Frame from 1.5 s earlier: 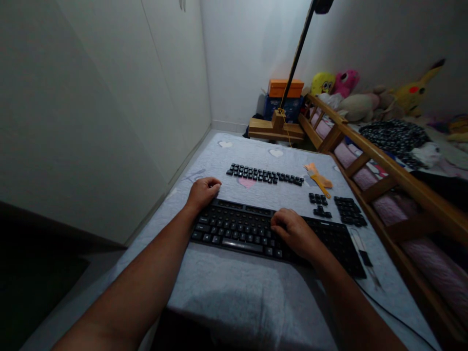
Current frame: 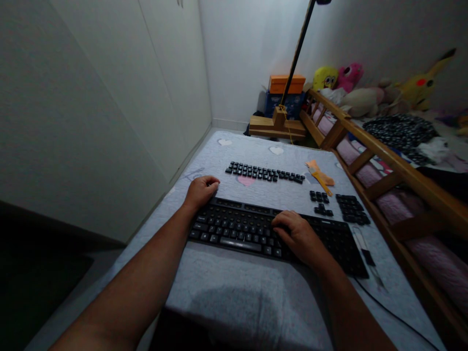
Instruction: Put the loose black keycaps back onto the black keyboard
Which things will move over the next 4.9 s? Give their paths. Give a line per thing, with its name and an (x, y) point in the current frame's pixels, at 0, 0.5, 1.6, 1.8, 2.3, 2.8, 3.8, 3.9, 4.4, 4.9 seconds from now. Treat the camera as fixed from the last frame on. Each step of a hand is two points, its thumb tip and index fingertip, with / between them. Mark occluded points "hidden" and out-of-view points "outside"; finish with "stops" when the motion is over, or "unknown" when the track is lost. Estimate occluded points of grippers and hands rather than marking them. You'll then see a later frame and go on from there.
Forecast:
right hand: (277, 228)/(273, 230) (277, 228)/(273, 230) (275, 225)/(272, 228) (274, 224)/(272, 228) (274, 224)/(272, 228) (274, 225)/(271, 228) (281, 184)/(277, 181) (281, 182)/(276, 178) stops

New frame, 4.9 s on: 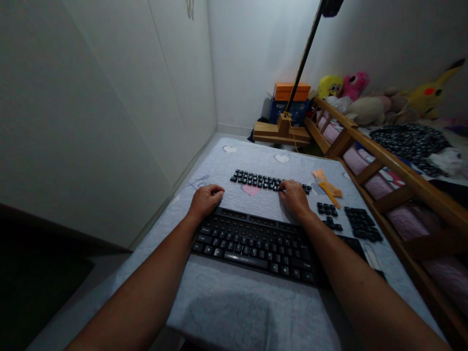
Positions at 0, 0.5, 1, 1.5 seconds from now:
black keycap: (282, 188) (280, 213) (274, 240) (274, 242)
right hand: (283, 192)/(279, 189) (282, 215)/(278, 211) (278, 241)/(274, 243) (277, 241)/(273, 243)

